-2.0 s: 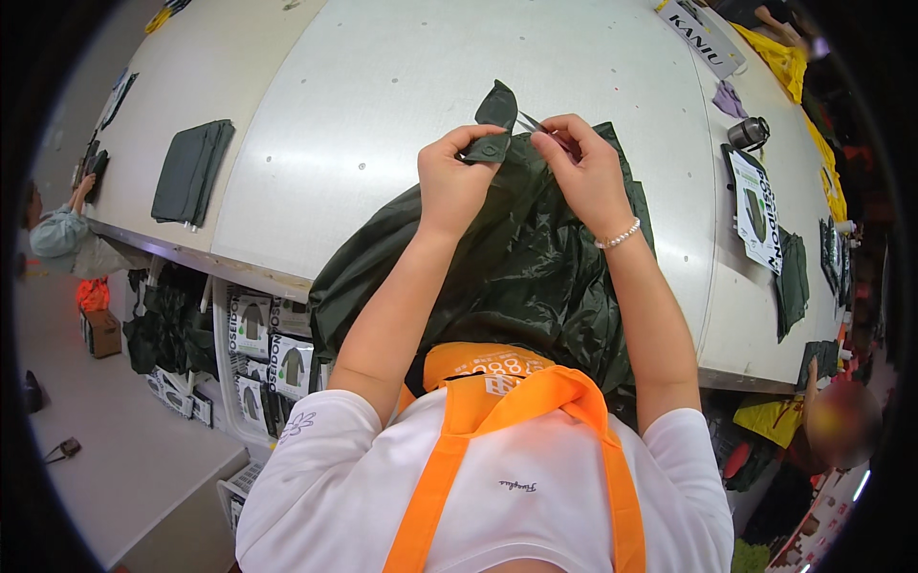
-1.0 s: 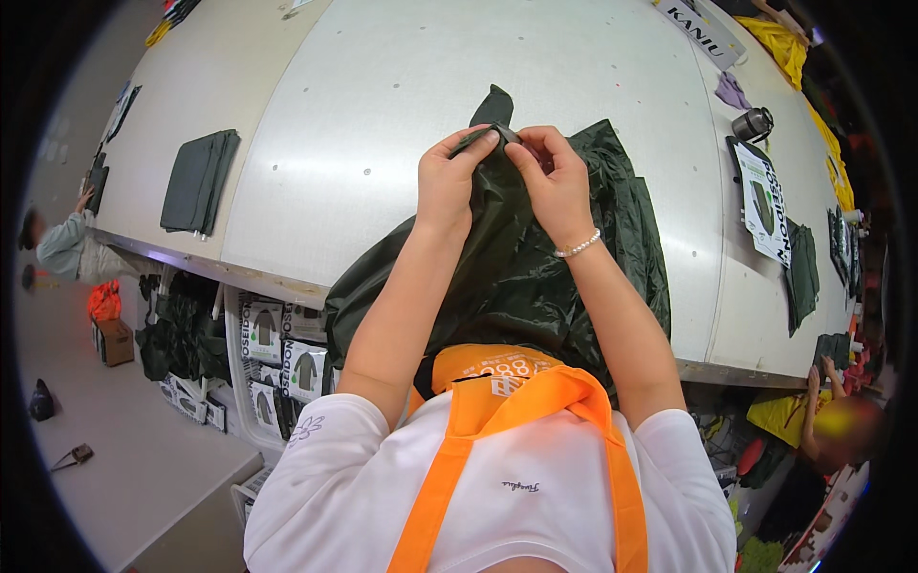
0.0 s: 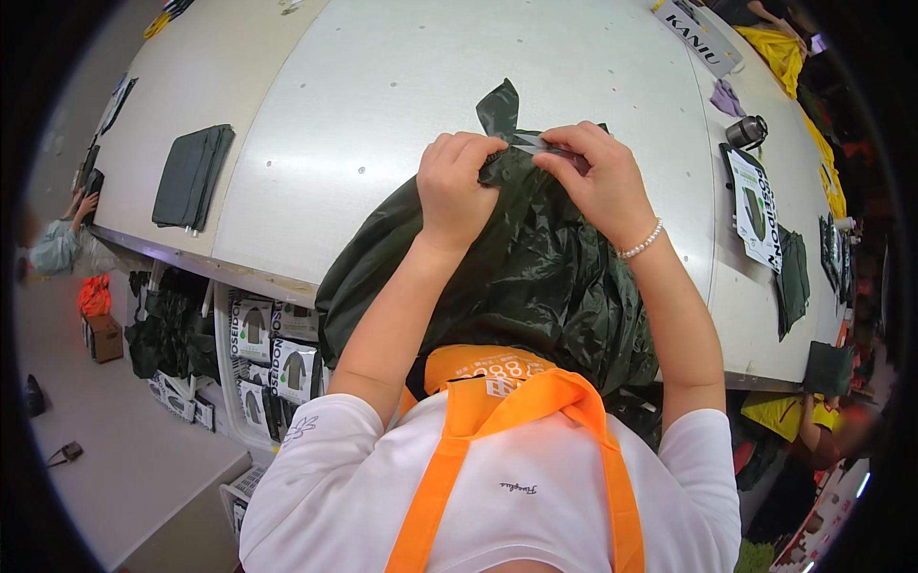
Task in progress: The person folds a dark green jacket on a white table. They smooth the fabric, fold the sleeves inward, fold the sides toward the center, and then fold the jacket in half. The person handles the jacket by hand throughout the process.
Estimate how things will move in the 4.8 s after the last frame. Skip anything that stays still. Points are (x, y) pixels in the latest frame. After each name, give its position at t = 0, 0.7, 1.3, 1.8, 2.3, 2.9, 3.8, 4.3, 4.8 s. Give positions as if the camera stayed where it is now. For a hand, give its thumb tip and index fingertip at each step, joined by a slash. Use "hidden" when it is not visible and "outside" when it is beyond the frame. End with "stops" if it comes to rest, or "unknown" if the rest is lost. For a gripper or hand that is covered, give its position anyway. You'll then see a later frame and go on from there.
dark green rain jacket: (519, 272) (541, 242) (556, 239) (566, 230) (551, 251) (618, 313) outside (541, 401) (519, 114)
small pink-handled thread snips: (542, 146) (664, 167) (641, 166) (658, 173) (719, 278) stops
left hand: (491, 162)/(499, 147) (433, 123)/(396, 89) (592, 185)/(590, 158) (603, 136)/(603, 146) (592, 198)/(563, 207) (703, 404)/(711, 410) outside unknown
right hand: (539, 160)/(550, 145) (646, 171)/(653, 176) (623, 170)/(625, 167) (649, 179)/(656, 174) (637, 262)/(635, 257) (598, 265)/(598, 245) unknown

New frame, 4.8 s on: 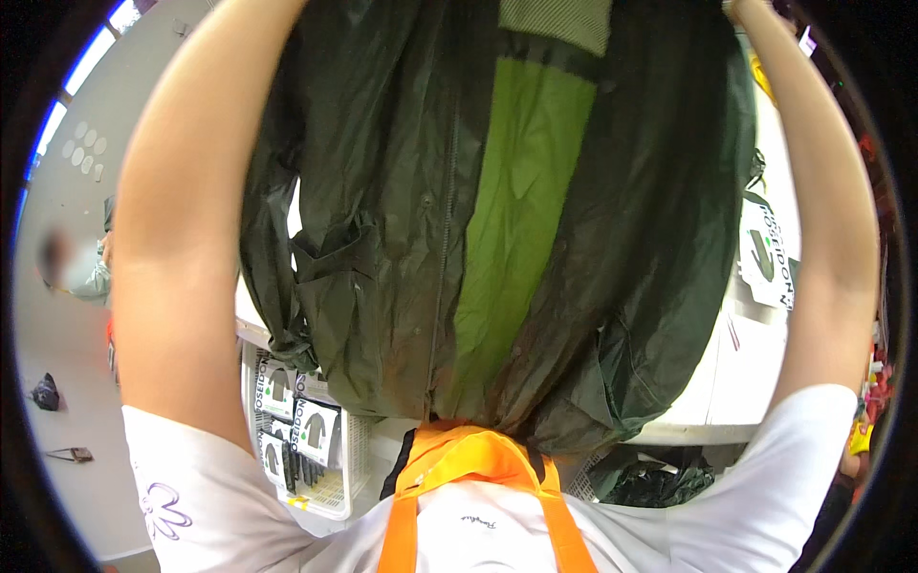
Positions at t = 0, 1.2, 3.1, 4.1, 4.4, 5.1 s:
dark green rain jacket: (502, 201) (490, 265) (527, 283) (521, 281) (521, 282) (516, 295)
left hand: outside (439, 311)/(443, 286) (503, 345)/(508, 348) (511, 350)/(511, 356) (510, 350)/(511, 356) (494, 362)/(498, 366)
right hand: outside (451, 323)/(463, 316) (534, 365)/(534, 382) (502, 368)/(510, 371) (506, 372)/(507, 377) (503, 372)/(501, 374)

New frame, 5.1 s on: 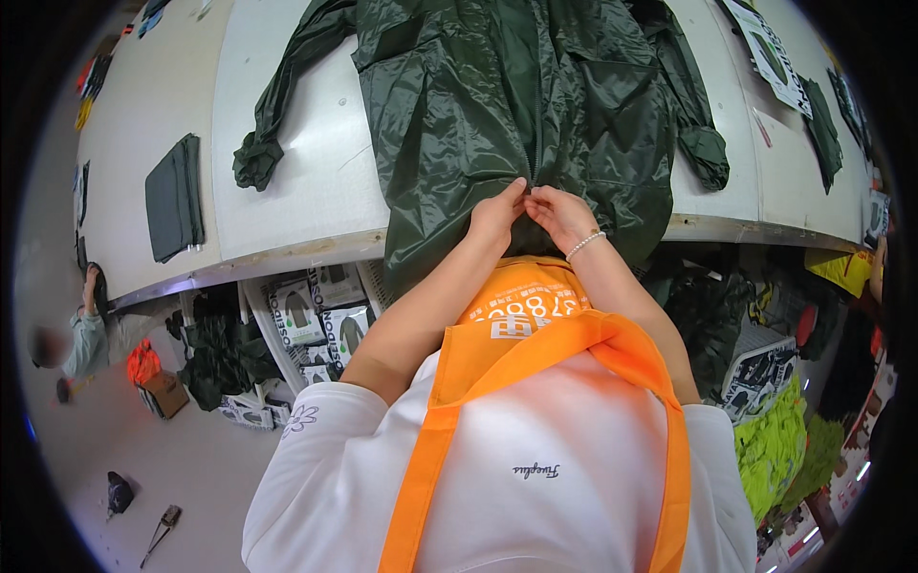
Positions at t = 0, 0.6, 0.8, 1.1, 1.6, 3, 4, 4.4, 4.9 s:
dark green rain jacket: (519, 97) (515, 93) (507, 78) (504, 77) (517, 96) (495, 84) (485, 39) (484, 49) (493, 53)
left hand: (522, 179)/(525, 184) (520, 195)/(510, 220) (511, 217)/(516, 232) (522, 252)/(529, 262) (531, 250)/(540, 262) (486, 142)/(483, 151) (465, 10)/outside (456, 8)/outside (458, 9)/outside
right hand: (536, 188)/(534, 192) (526, 194)/(530, 199) (532, 210)/(533, 207) (541, 238)/(536, 233) (549, 249)/(546, 230) outside outside (485, 21)/(480, 8) (483, 15)/(485, 13)

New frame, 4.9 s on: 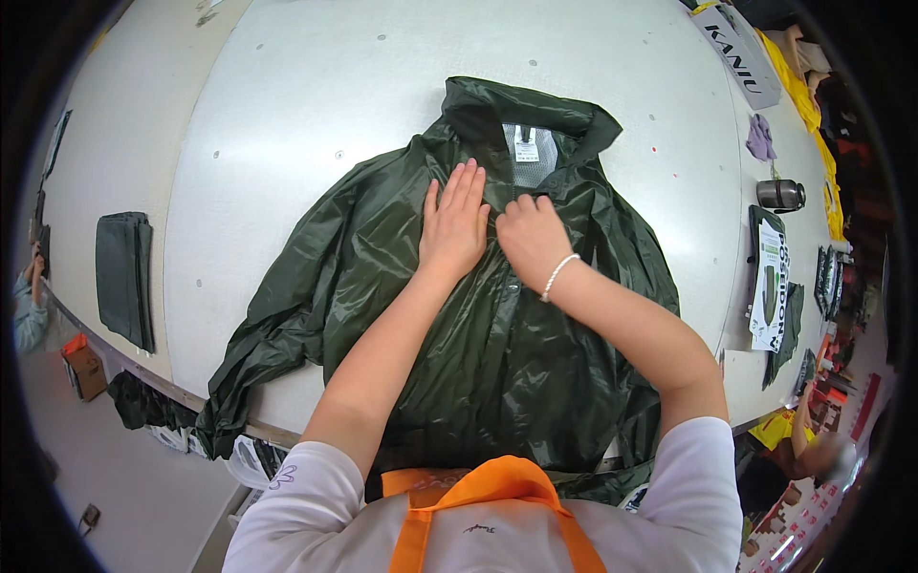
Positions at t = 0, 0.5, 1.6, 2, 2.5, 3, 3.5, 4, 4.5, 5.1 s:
dark green rain jacket: (499, 301) (504, 301) (498, 291) (491, 290) (489, 285) (484, 287) (487, 289) (493, 301) (494, 300) (484, 331)
right hand: (510, 234)/(513, 228) (524, 245)/(529, 231) (530, 160)/(532, 162) (524, 175)/(539, 176) (517, 172)/(522, 175) (518, 167)/(517, 160) (515, 174)/(516, 157) (499, 294)/(503, 287) (484, 291)/(489, 293) (466, 405)/(482, 391)

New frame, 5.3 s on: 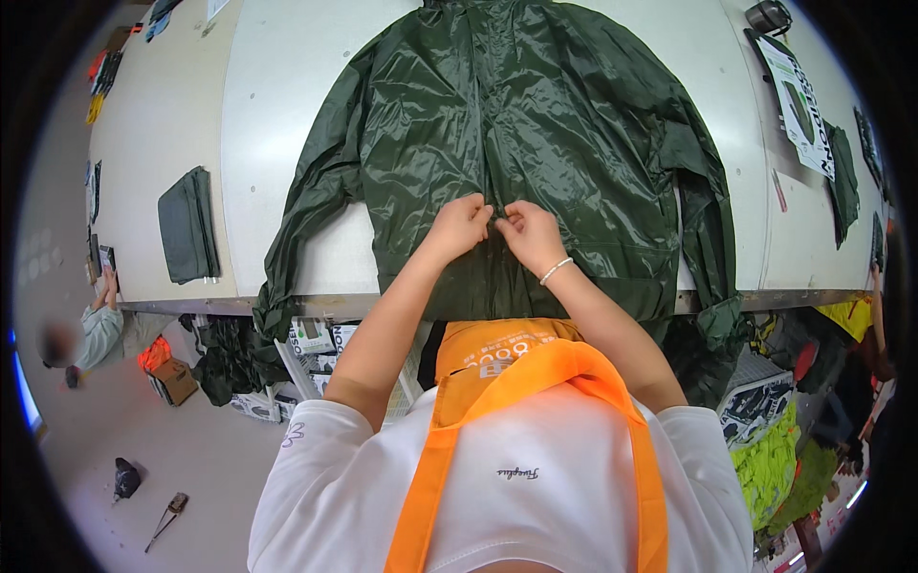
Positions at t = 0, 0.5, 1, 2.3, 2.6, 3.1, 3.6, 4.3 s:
dark green rain jacket: (502, 155) (508, 152) (499, 158) (515, 134) stops
left hand: (491, 207)/(479, 222) (479, 201)/(489, 210) (333, 199)/(349, 218) (398, 139)/(384, 120) (518, 204)/(493, 211) (507, 196)/(510, 209) (515, 254)/(504, 217) (520, 286)/(498, 291)
right hand: (500, 225)/(509, 214) (495, 217)/(505, 219) (660, 161)/(667, 175) (619, 149)/(626, 131) (533, 218)/(538, 211) (520, 218)/(526, 212) (549, 239)/(568, 204) (544, 295)/(560, 293)

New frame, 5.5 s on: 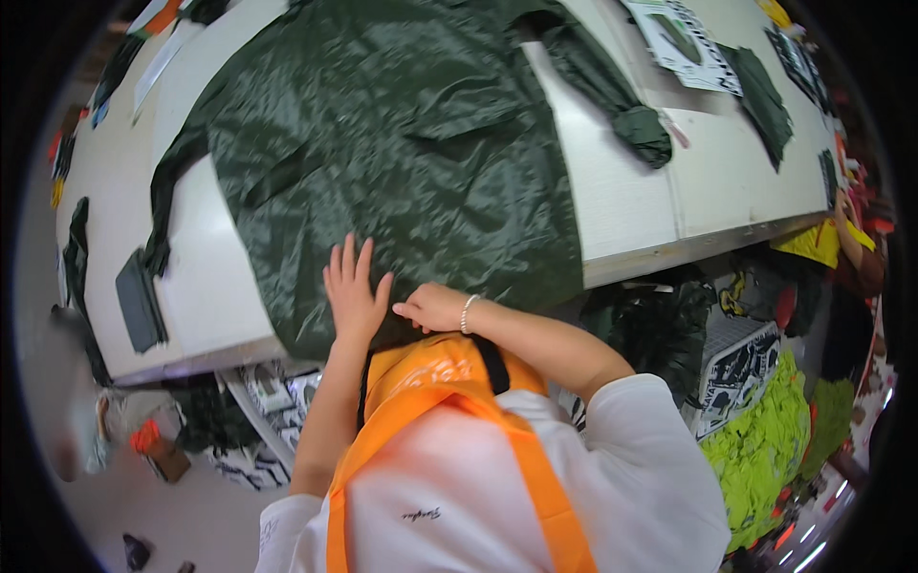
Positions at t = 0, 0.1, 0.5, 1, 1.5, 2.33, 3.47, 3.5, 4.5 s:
dark green rain jacket: (380, 150) (380, 150) (380, 150) (380, 150) (369, 146) (360, 155) (383, 131) (383, 132) (380, 144)
small pink-handled thread snips: (676, 130) (676, 130) (664, 116) (630, 46) (268, 206) (271, 293) (285, 166) (282, 167) (266, 244)
left hand: (384, 278)/(366, 249) (379, 287)/(361, 254) (390, 299)/(369, 264) (252, 246)/(227, 227) (253, 205)/(251, 207) (261, 292)/(262, 297) (255, 207)/(253, 207) (256, 205)/(255, 206) (266, 229)/(262, 221)
right hand: (405, 302)/(417, 307) (468, 204)/(476, 213) (668, 123)/(671, 121) (610, 53)/(618, 48) (270, 206)/(275, 211) (274, 301)/(275, 291) (292, 174)/(299, 161) (290, 174)/(296, 159) (274, 242)/(269, 237)

